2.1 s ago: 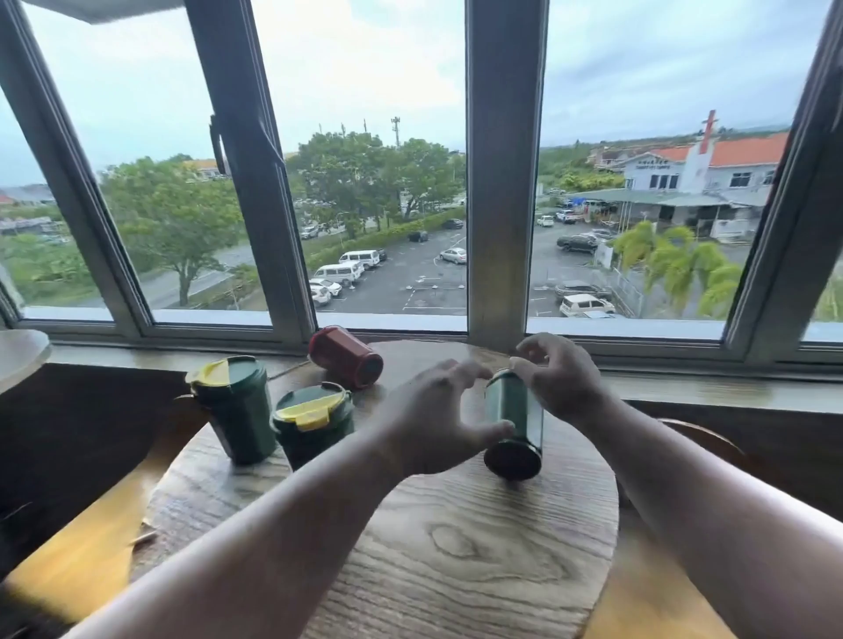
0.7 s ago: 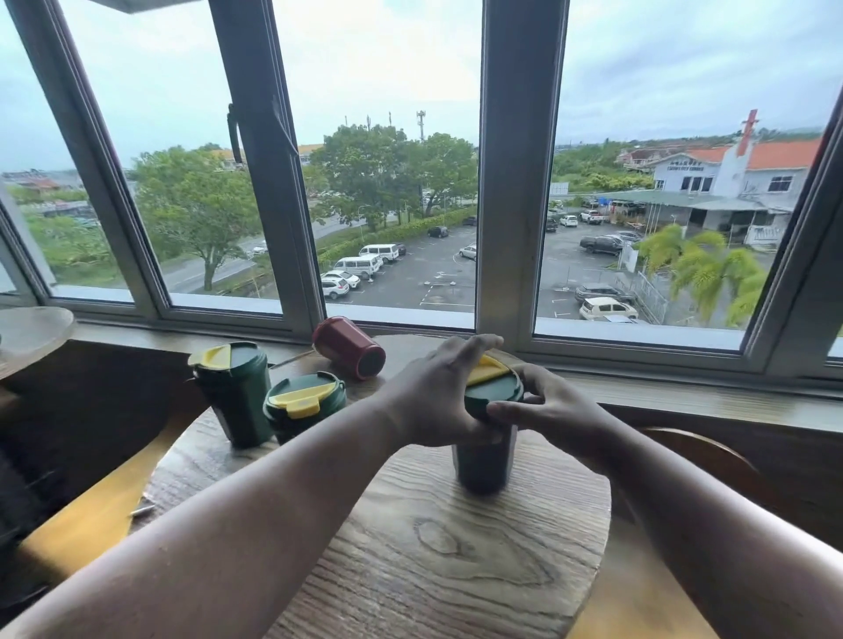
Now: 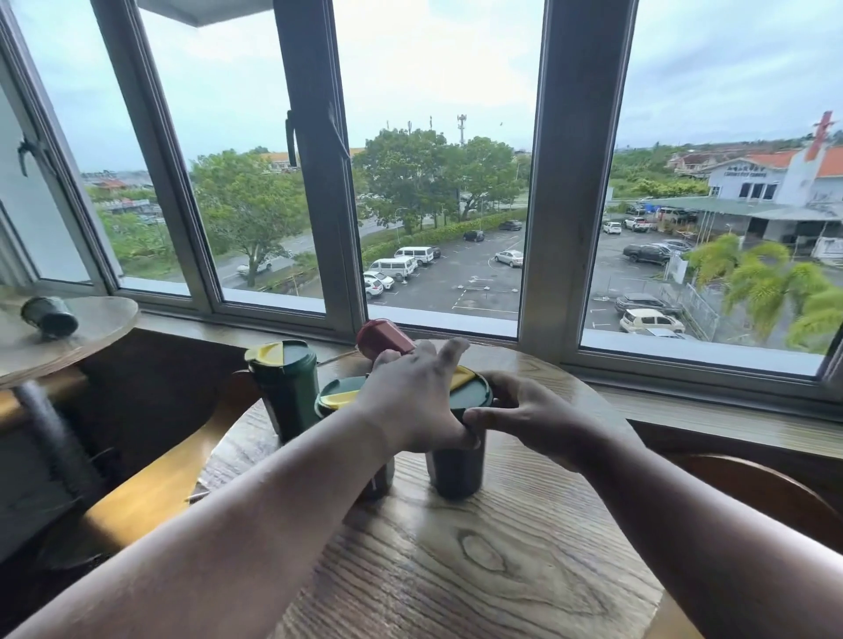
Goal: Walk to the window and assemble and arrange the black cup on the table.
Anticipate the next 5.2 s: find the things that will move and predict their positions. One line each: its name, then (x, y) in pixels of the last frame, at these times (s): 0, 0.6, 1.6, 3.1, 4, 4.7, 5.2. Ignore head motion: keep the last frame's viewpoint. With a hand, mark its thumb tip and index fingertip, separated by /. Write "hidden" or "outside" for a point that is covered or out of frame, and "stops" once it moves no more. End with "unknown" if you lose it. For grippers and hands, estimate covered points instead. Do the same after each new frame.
dark green cup with yellow lid flap: (457, 437) (456, 432) (449, 423) stops
dark green OKK cup with yellow lid flap: (358, 441) (359, 445) (369, 452) (382, 439) stops
dark green cup with yellow lid flap: (286, 387) (286, 387) (286, 387) (319, 387) (342, 395) stops
red cup with grey lid flap: (383, 340) (383, 340) (383, 340) (383, 340) (383, 340) (398, 352) (407, 349)
left hand: (480, 428)/(467, 336) (404, 439)/(399, 345) (415, 415)/(412, 347) (324, 392)/(342, 328) (325, 361)/(348, 322) (374, 326)/(367, 337) (394, 328)/(389, 321)
right hand: (466, 420)/(458, 395) (451, 444)/(457, 371) (430, 397)/(452, 352) (342, 344)/(358, 352) (388, 333)/(394, 346) (408, 341)/(424, 349) (409, 355)/(421, 351)

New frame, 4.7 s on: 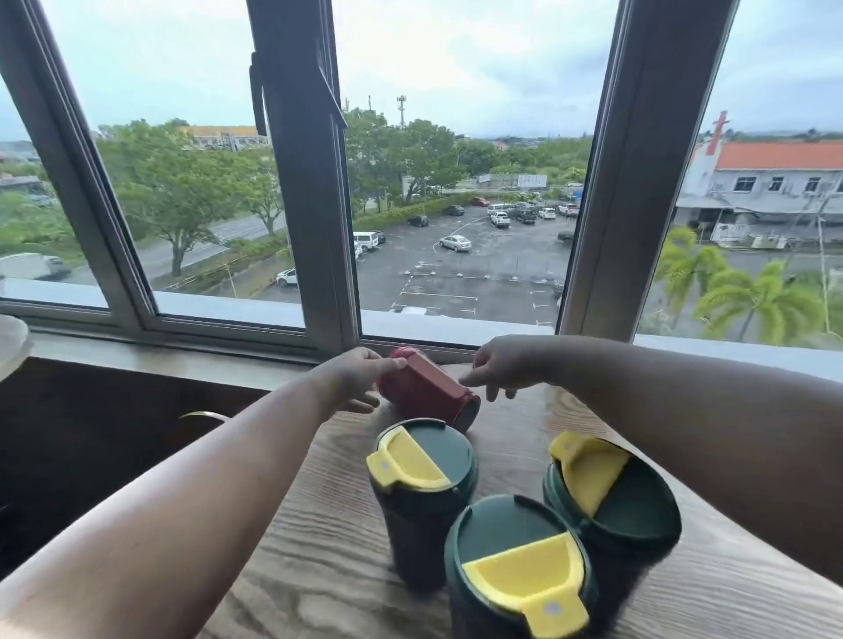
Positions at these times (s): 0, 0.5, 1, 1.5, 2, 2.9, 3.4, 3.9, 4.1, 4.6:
dark green OKK cup with yellow lid flap: (519, 586) (519, 586) (519, 586) (519, 586) (519, 586) (519, 586) (519, 586) (519, 586) (519, 586) (511, 607)
dark green cup with yellow lid flap: (423, 501) (423, 501) (423, 501) (423, 501) (423, 501) (416, 504) (424, 505) (424, 504) (423, 502) (409, 443)
red cup with grey lid flap: (428, 390) (445, 388) (486, 417) (492, 429) (490, 436) (496, 438) (495, 445) (493, 445) (496, 442) (508, 420)
left hand: (403, 361)/(388, 374) (434, 364)/(421, 353) (500, 421)/(493, 341) (523, 438)/(504, 370) (521, 454)/(502, 377) (478, 464)/(449, 382) (469, 490)/(465, 382) (464, 505)/(461, 390) (459, 506)/(456, 389) (573, 621)/(534, 451)
right hand: (458, 383)/(475, 390) (464, 405)/(470, 393) (500, 377)/(500, 374) (497, 401)/(499, 399) (501, 419)/(504, 409) (491, 452)/(462, 387) (467, 425)/(486, 370) (471, 431)/(472, 373) (472, 413)/(486, 370) (565, 475)/(531, 423)

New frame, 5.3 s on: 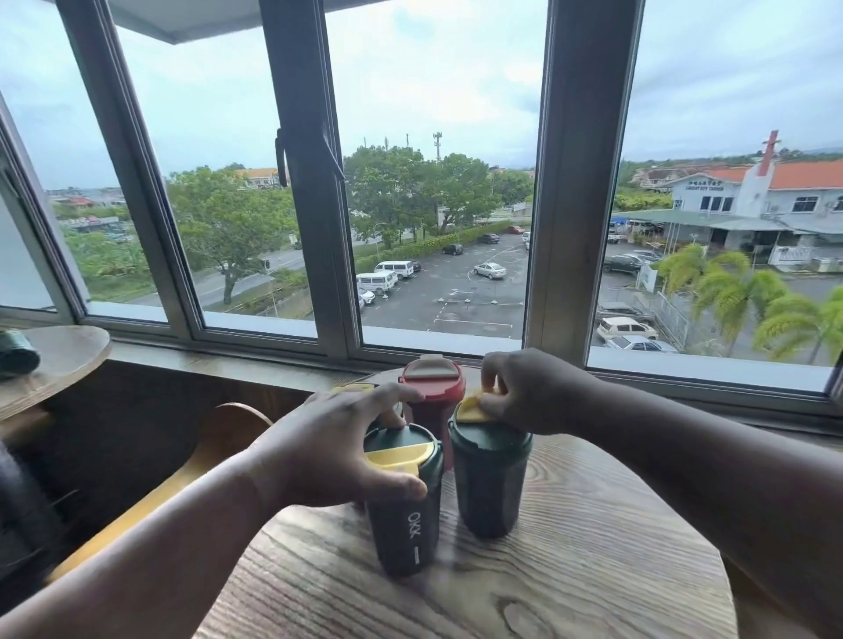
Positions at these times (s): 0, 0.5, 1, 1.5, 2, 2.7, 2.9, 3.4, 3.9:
dark green cup with yellow lid flap: (490, 465) (490, 464) (475, 465) (470, 464) (474, 457) (480, 445) stops
dark green cup with yellow lid flap: (356, 393) (356, 393) (356, 393) (356, 393) (356, 393) (356, 393) (356, 393) (356, 393) (361, 440)
left hand: (423, 492)/(429, 389) (419, 490)/(429, 388) (407, 489)/(430, 380) (392, 514)/(430, 376) unknown
right hand: (477, 396)/(487, 389) (481, 434)/(476, 403) (472, 480)/(465, 406) (459, 468)/(460, 412) (457, 465)/(471, 387) (468, 463)/(477, 385) (467, 467)/(480, 382) (455, 375)/(471, 359) (415, 409)/(411, 352)

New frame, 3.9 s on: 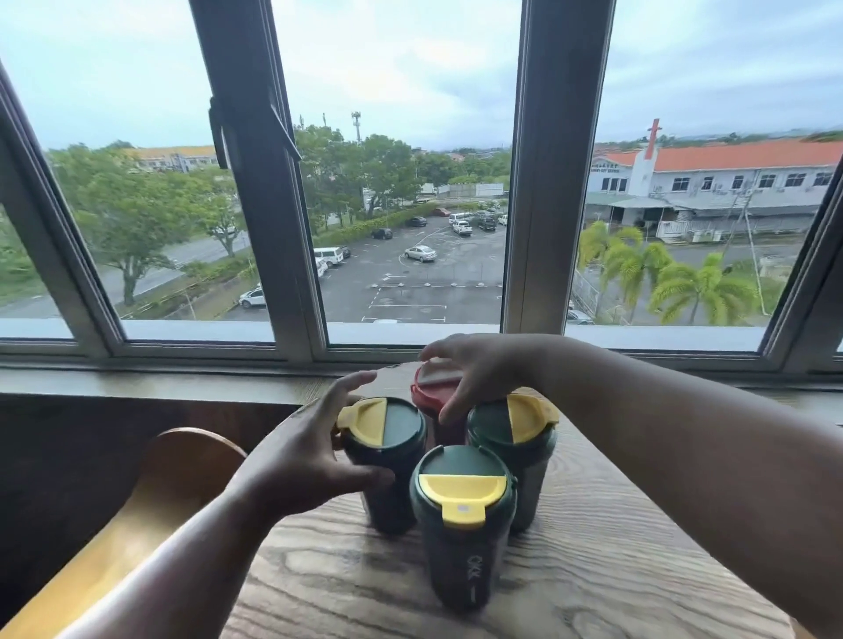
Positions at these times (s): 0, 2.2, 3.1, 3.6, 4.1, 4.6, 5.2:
dark green cup with yellow lid flap: (385, 464) (362, 425) (393, 471) (393, 471) (389, 472) (396, 468) (397, 466)
red cup with grey lid flap: (440, 406) (449, 390) (442, 405) (446, 405) stops
left hand: (395, 486)/(381, 374) (495, 589)/(508, 395) (398, 494)/(390, 375) (401, 492)/(397, 369) (403, 493)/(395, 366) (415, 488)/(401, 366) (412, 488)/(403, 367)
right hand: (439, 419)/(417, 355) (532, 473)/(504, 378) (447, 428)/(421, 358) (453, 427)/(425, 360) (452, 433)/(422, 359) (455, 429)/(428, 355) (455, 427)/(430, 356)

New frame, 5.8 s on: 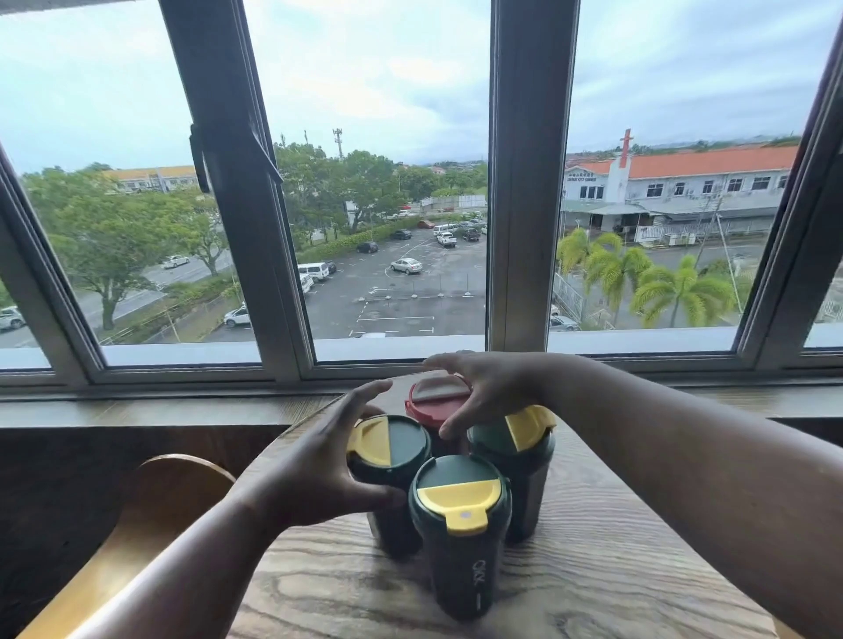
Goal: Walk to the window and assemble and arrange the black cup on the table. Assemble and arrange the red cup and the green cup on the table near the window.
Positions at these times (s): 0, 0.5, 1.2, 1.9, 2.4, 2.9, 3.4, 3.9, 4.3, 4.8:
dark green cup with yellow lid flap: (520, 466) (515, 463) (517, 463) (517, 463) (515, 464) (514, 463) (521, 484) (521, 484) hidden hidden
dark green cup with yellow lid flap: (389, 482) (381, 427) (381, 427) (381, 427) (389, 481) (389, 480) (391, 488) (391, 488) hidden hidden
left hand: (404, 505)/(396, 383) (468, 577)/(463, 429) (487, 575)/(474, 411) (480, 581)/(475, 403) (387, 487)/(385, 386) (385, 484)/(383, 384) (319, 440)/(321, 418) outside outside outside
right hand: (442, 433)/(423, 360) (523, 486)/(498, 397) (524, 484)/(501, 412) (525, 489)/(495, 397) (527, 474)/(502, 401) (526, 474)/(504, 402) (454, 377)/(447, 357) (110, 445)/(122, 423) outside outside

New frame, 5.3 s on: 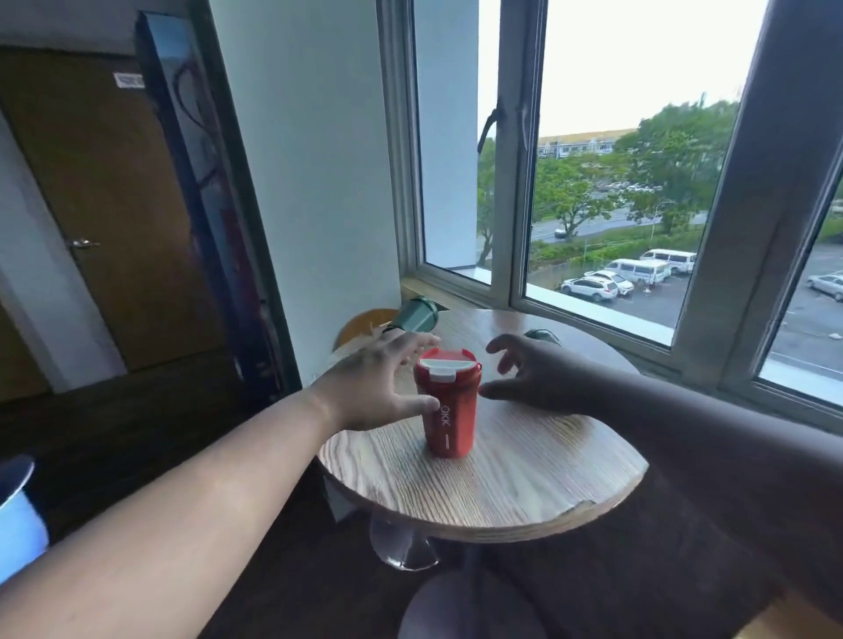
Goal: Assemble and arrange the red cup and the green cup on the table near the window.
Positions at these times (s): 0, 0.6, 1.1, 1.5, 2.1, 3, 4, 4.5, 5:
red OKK cup with grey lid flap: (448, 403) (440, 387) (443, 355) (445, 355) (452, 358) stops
green cup with yellow lid flap: (415, 319) (415, 319) (415, 319) (415, 319) (415, 319) (409, 325) (441, 313) (449, 312) hidden
dark green cup with yellow lid flap: (541, 339) (541, 339) (541, 339) (541, 339) (541, 339) (541, 339) (541, 339) (541, 339) (556, 374)
left hand: (441, 404)/(440, 339) (431, 392)/(463, 320) (439, 356)/(456, 301) (440, 356)/(466, 305) (453, 355)/(462, 299) (427, 315)/(422, 296) (446, 304)/(446, 286) (464, 284)/(467, 282) (543, 337)/(537, 319)
right hand: (474, 393)/(483, 356) (448, 378)/(461, 365) (448, 347)/(465, 335) (446, 342)/(463, 329) (461, 344)/(459, 325) (438, 305)/(445, 317) (449, 299)/(451, 304) (491, 302)/(495, 302) (538, 355)/(566, 366)

